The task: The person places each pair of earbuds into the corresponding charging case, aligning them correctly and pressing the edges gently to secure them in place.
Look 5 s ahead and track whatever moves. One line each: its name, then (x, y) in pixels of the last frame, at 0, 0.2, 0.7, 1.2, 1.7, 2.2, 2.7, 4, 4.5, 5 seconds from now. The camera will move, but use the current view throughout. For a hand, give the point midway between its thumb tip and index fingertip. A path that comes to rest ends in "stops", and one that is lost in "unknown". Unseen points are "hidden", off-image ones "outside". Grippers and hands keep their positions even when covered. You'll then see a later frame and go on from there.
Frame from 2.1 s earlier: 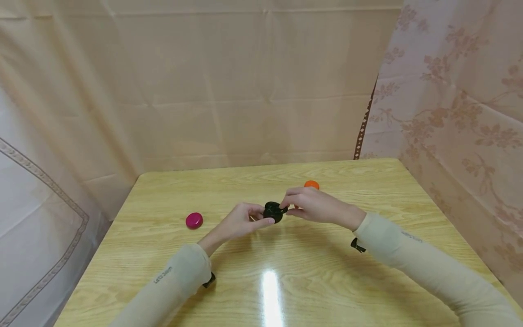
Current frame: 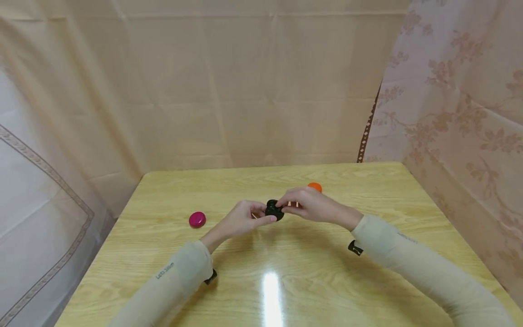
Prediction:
right hand: (281, 211) (281, 211) (283, 212) (286, 195) (288, 209) (286, 210) (285, 210) (285, 207) (284, 209) (284, 204)

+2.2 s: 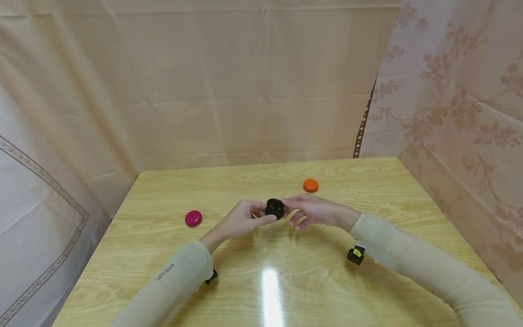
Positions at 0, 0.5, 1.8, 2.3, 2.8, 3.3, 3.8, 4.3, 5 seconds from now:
black earbud charging case: (275, 209) (275, 209) (275, 207) (273, 209) (273, 200) (269, 183) stops
left hand: (275, 219) (275, 219) (275, 217) (275, 217) (276, 208) (265, 183) stops
right hand: (282, 207) (281, 207) (281, 205) (280, 207) (280, 201) (273, 182) stops

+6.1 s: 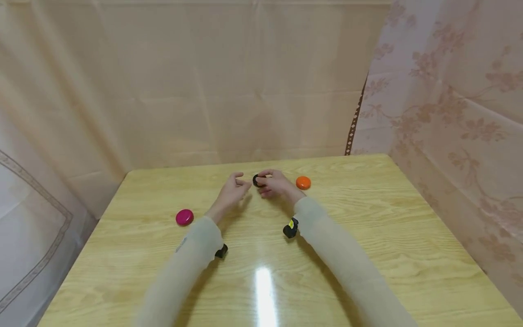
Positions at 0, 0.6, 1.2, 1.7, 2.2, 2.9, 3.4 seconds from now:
magenta earbud charging case: (185, 217) (185, 217) (183, 215) (184, 216) (184, 216) (191, 220) (232, 207)
left hand: (247, 178) (191, 193) (177, 216) (179, 218) (182, 217) (192, 221) (234, 214)
right hand: (257, 178) (208, 201) (185, 212) (187, 212) (188, 214) (195, 217) (232, 203)

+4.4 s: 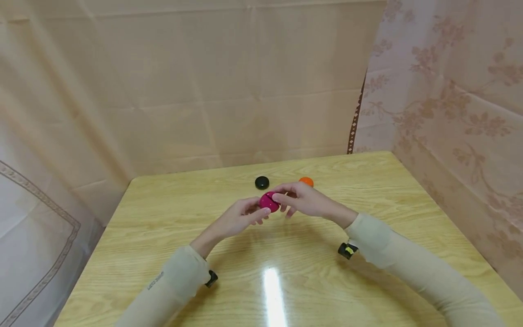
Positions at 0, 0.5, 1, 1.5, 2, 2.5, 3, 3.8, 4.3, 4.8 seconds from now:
right hand: (271, 198) (268, 192) (269, 189) (269, 188) (276, 184) (306, 194) (307, 198) (308, 201) (312, 199) (302, 201)

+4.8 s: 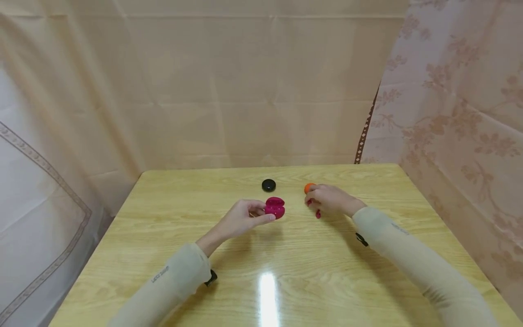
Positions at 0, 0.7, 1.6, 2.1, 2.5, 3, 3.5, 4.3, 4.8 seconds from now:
magenta earbud: (310, 202) (308, 199) (306, 198) (299, 198) (292, 196) (288, 192) (287, 196) (282, 200) (282, 200)
right hand: (308, 207) (305, 204) (302, 201) (296, 203) (290, 201) (288, 193) (287, 200) (283, 203) (283, 203)

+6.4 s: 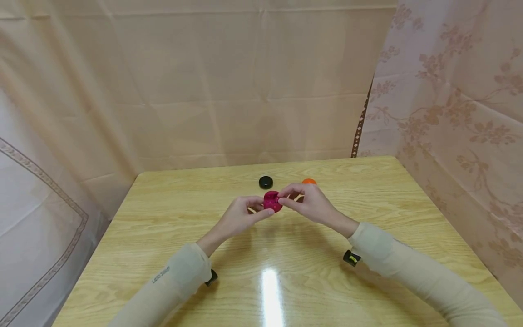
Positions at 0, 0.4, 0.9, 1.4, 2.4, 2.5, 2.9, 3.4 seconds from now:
right hand: (280, 201) (281, 201) (282, 201) (286, 201) (315, 207) (315, 208) (315, 211) (315, 213)

